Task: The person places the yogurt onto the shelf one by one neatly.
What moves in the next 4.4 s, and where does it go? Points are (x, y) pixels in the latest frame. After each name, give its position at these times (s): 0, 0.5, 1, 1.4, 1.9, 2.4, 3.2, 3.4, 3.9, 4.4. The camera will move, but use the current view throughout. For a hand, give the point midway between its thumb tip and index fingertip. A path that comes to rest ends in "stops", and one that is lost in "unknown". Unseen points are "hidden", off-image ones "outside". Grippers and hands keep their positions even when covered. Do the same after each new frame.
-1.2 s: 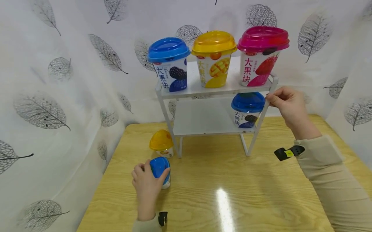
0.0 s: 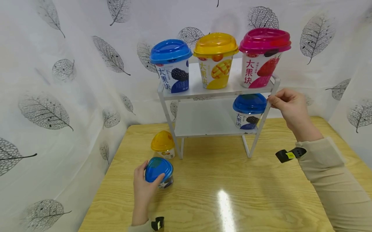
blue-lidded blackberry yogurt cup: (159, 173) (158, 172) (158, 172) (158, 172) (160, 172) (175, 165) (206, 128) (212, 124) (213, 114) (215, 113)
left hand: (156, 168) (152, 169) (150, 173) (157, 176) (161, 173) (176, 167) (205, 131) (209, 127) (210, 118) (213, 116)

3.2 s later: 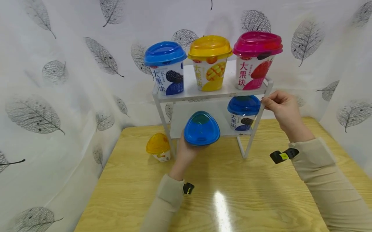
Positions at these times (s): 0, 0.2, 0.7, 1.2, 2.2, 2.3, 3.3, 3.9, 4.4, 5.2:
blue-lidded blackberry yogurt cup: (202, 130) (207, 126) (208, 116) (210, 115) stops
left hand: (200, 132) (204, 128) (205, 120) (208, 117) (204, 128) (203, 131) (157, 141) (159, 142) (160, 139) (162, 143)

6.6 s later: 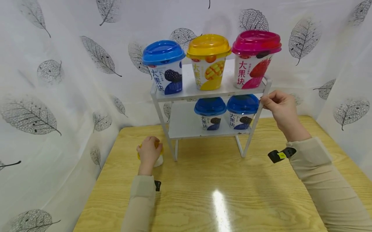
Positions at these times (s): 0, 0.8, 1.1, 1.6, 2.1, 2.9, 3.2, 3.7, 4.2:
yellow-lidded mango yogurt cup: (152, 151) (152, 151) (156, 153) (159, 157) (158, 156) (170, 157) (175, 135) (183, 121) hidden
left hand: (160, 142) (159, 143) (163, 144) (162, 144) (154, 149) (169, 154) (175, 137) (182, 120) unknown

